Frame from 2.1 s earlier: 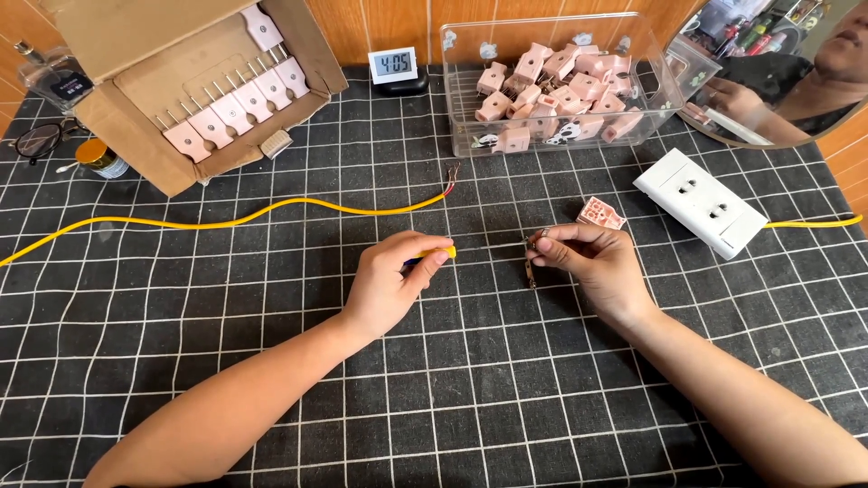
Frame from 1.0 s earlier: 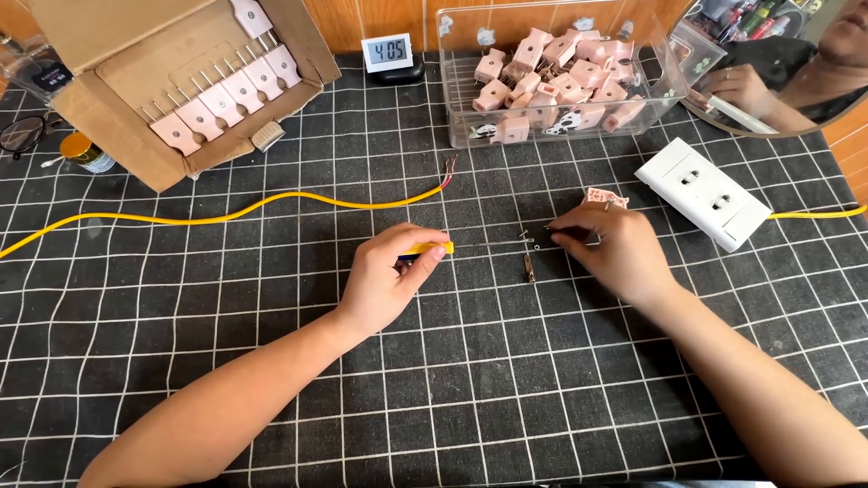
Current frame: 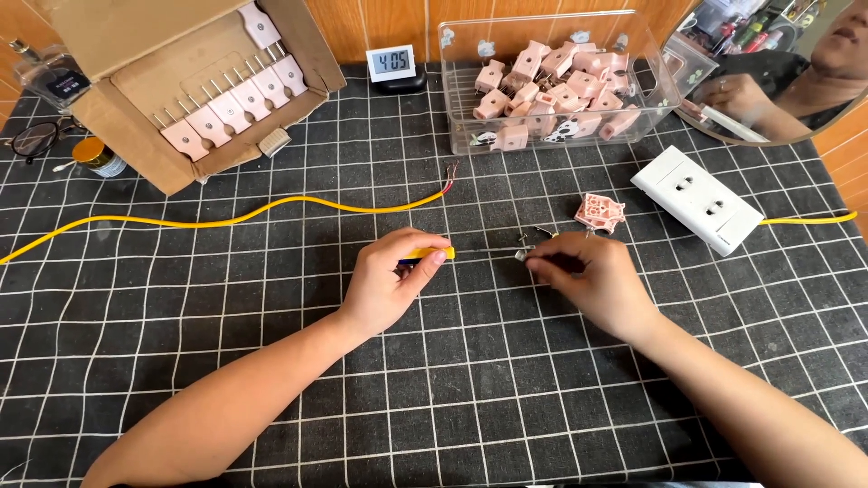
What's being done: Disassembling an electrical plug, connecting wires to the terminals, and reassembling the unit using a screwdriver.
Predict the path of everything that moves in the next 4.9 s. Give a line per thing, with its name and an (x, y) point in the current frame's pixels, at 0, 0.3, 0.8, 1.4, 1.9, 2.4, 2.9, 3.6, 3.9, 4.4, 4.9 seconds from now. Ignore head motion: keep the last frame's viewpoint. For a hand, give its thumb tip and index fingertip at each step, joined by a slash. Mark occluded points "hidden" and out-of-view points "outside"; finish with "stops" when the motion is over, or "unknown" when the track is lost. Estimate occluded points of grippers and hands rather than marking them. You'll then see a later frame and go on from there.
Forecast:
yellow-handled screwdriver: (446, 252) (448, 254) (449, 257) (452, 261) (456, 266) (456, 256) (451, 261) (461, 284) (469, 303) stops
yellow electrical cable: (241, 218) (241, 218) (241, 218) (241, 218) (241, 218) (241, 218) (241, 218) (241, 218) (241, 218) (239, 236) (250, 271)
metal plug prong: (523, 256) (535, 247) (537, 244) (539, 247) (536, 247) (539, 245) (538, 241) (580, 206) (567, 212) (554, 220) (548, 228)
left hand: (443, 251)/(450, 245) (443, 251)/(453, 246) (445, 261)/(454, 248) (446, 265)/(458, 253) (450, 268)/(461, 260) (447, 260)/(460, 238) (439, 251)/(449, 248) (461, 288)/(470, 277) (457, 260)/(456, 243) (412, 244)/(431, 237) (445, 273)/(477, 259)
right hand: (534, 264)/(529, 256) (541, 242)/(539, 244) (554, 236)/(539, 231) (550, 240)/(546, 240) (539, 241)/(541, 238) (538, 241)/(540, 238) (535, 239)/(536, 239) (577, 206)/(582, 199) (565, 212)/(566, 210) (553, 222)/(551, 218) (553, 228)/(547, 222)

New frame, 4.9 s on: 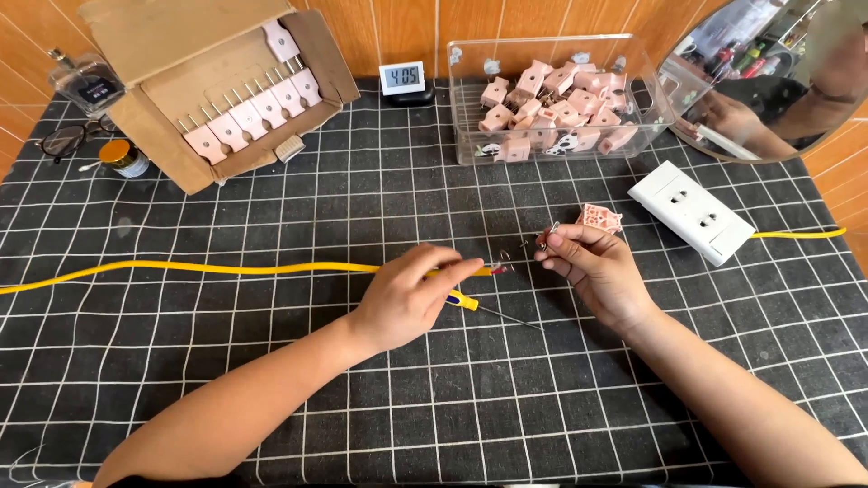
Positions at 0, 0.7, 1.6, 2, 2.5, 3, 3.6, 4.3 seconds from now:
yellow-handled screwdriver: (469, 302) (469, 302) (469, 302) (469, 302) (469, 302) (470, 287) (454, 249) (451, 244)
yellow electrical cable: (264, 268) (270, 277) (274, 278) (274, 281) (276, 287) (277, 281) stops
metal plug prong: (548, 236) (531, 260) (527, 268) (525, 263) (535, 242) stops
left hand: (449, 276)/(480, 263) (459, 292)/(484, 285) (461, 300)/(483, 294) (461, 300)/(484, 294) (473, 311)/(469, 293) (469, 299)/(476, 279) (450, 260)/(453, 238) (445, 258)/(449, 237)
right hand: (553, 236)/(547, 231) (536, 257)/(531, 252) (533, 262)/(524, 256) (532, 259)/(522, 258) (540, 240)/(533, 238) (543, 234)/(536, 233) (536, 245)/(531, 239) (538, 242)/(532, 240)

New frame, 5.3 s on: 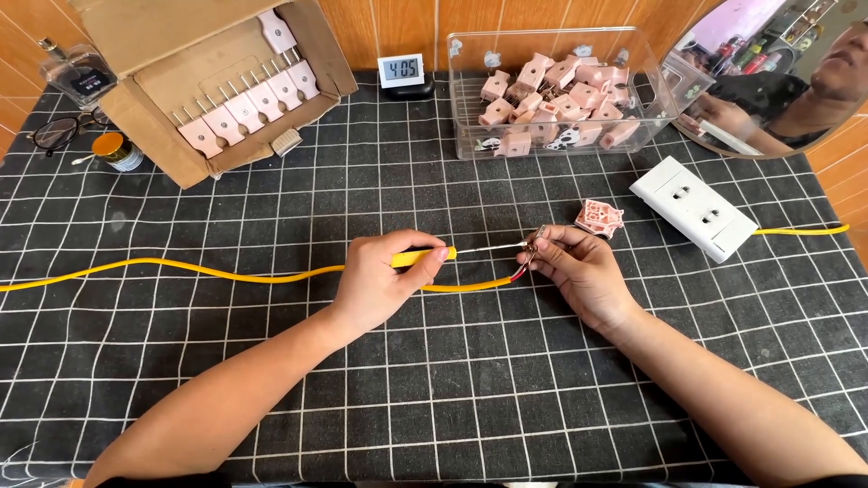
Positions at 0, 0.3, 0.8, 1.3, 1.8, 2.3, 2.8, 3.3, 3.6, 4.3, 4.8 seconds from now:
yellow-handled screwdriver: (448, 253) (451, 258) (460, 257) (454, 259) (454, 255) (443, 224) (412, 233) stops
metal plug prong: (534, 241) (534, 242) (532, 246) (531, 247) (530, 246) (530, 247) (524, 237) (514, 224) (516, 224) (523, 234) (524, 242)
left hand: (444, 250)/(445, 245) (446, 259)/(450, 251) (446, 264)/(462, 258) (445, 261)/(451, 246) (451, 262)/(462, 255) (453, 262)/(456, 249) (470, 294)/(478, 286) (466, 287)/(473, 275) (468, 288)/(473, 279) (471, 293)/(481, 280) (472, 296)/(481, 287)
right hand: (537, 239)/(531, 237) (537, 241)/(531, 240) (534, 244)/(531, 244) (533, 245)/(531, 246) (530, 246)/(529, 246) (531, 248)/(527, 248) (540, 238)/(530, 233) (556, 239)/(551, 232) (547, 241)/(546, 232) (552, 235)/(549, 229) (540, 251)/(538, 246)

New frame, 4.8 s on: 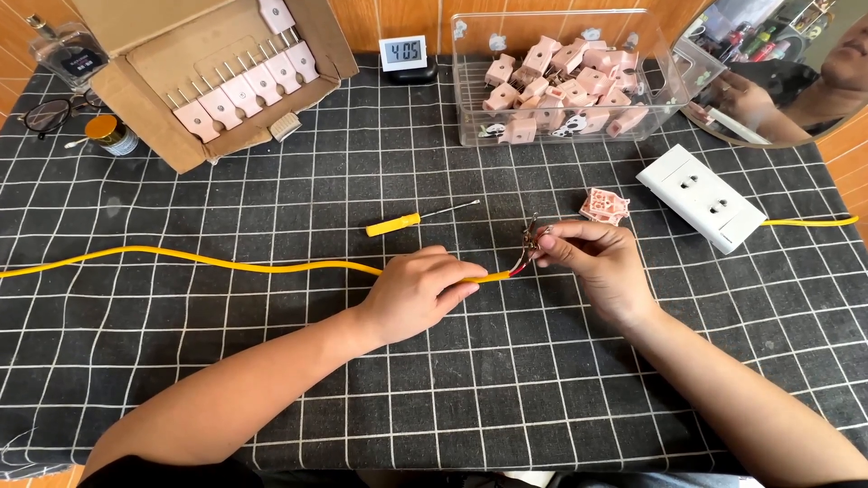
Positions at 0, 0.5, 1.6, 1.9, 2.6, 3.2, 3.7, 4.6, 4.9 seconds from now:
yellow-handled screwdriver: (414, 218) (414, 218) (414, 211) (446, 231) (448, 240) (453, 239) (456, 242) stops
left hand: (475, 284)/(484, 275) (471, 280)/(482, 272) (399, 222)/(414, 204) (442, 225)/(446, 217) (441, 225)/(440, 239) (451, 237)/(457, 232) (449, 243)/(459, 237) (447, 244)/(457, 248) (446, 252)/(454, 253)

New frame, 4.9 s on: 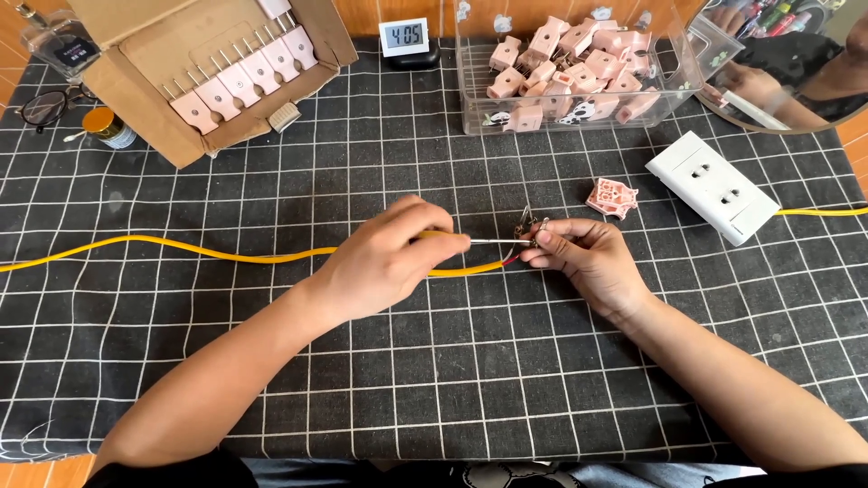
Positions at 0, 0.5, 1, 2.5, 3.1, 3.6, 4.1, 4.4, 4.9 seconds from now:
yellow-handled screwdriver: (462, 240) (466, 245) (414, 195) (408, 202) stops
yellow electrical cable: (269, 259) (265, 259) (268, 260) (252, 266) (255, 265) (261, 271) (264, 274) (263, 283) (261, 293)
metal plug prong: (525, 221) (526, 225) (525, 218) (514, 195) (515, 191) (521, 207) (521, 215) stops
metal plug prong: (538, 230) (537, 231) (538, 225) (517, 213) (518, 206) (530, 212) stops
pink plug base half: (612, 198) (612, 198) (612, 198) (600, 185) (529, 219) (526, 219) (523, 226) (524, 227) (521, 233)
left hand: (446, 248)/(455, 249) (454, 256)/(465, 247) (410, 206)/(413, 192) (470, 271)/(480, 259) (462, 264)/(487, 241) (458, 265)/(491, 248) (455, 268)/(487, 252) (454, 272)/(492, 252) (468, 287)/(500, 269)
right hand: (538, 233)/(530, 230) (537, 234)/(528, 233) (539, 229)/(530, 226) (590, 190)/(590, 174) (516, 229)/(511, 203) (518, 237)/(507, 203) (511, 228)/(501, 218) (515, 221)/(501, 212) (518, 217)/(494, 217)

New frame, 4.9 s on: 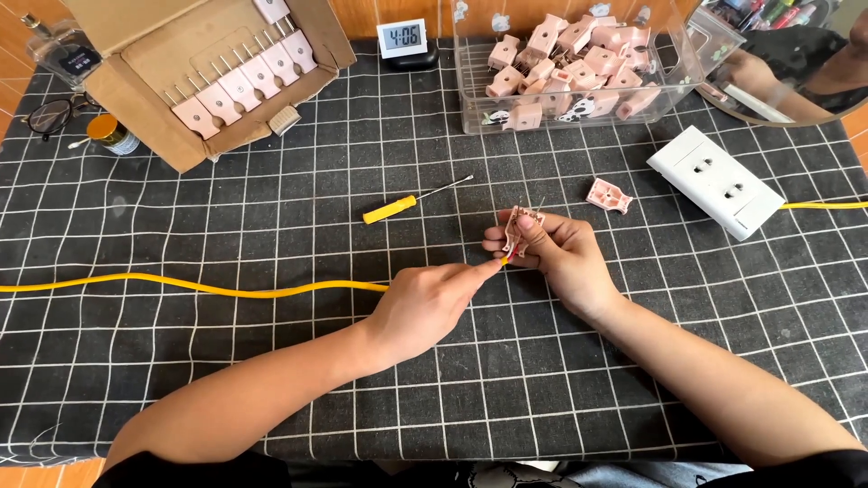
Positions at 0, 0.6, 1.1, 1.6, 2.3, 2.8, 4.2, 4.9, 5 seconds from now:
yellow electrical cable: (264, 294) (270, 288) (273, 285) (271, 283) (272, 282) (243, 275) (268, 279) stops
pink plug base half: (522, 230) (514, 246) (512, 250) (515, 239) (524, 229) (518, 248) stops
pink plug cover half: (608, 195) (608, 195) (608, 195) (608, 195) (608, 195) hidden (499, 231) (509, 239) (510, 239)
left hand: (470, 285)/(501, 267) (510, 221)/(512, 212) (509, 222)/(513, 216) (507, 214)/(501, 202) (492, 277)/(497, 266) (623, 189)/(615, 195) (493, 256)/(504, 223) (501, 262)/(513, 237) (500, 264)/(513, 239)
right hand: (518, 214)/(495, 215) (509, 223)/(489, 245) (508, 227)/(491, 254) (509, 222)/(493, 242) (522, 210)/(499, 217) (505, 224)/(489, 232) (513, 229)/(501, 239) (497, 243)/(492, 244) (501, 249)/(494, 243)

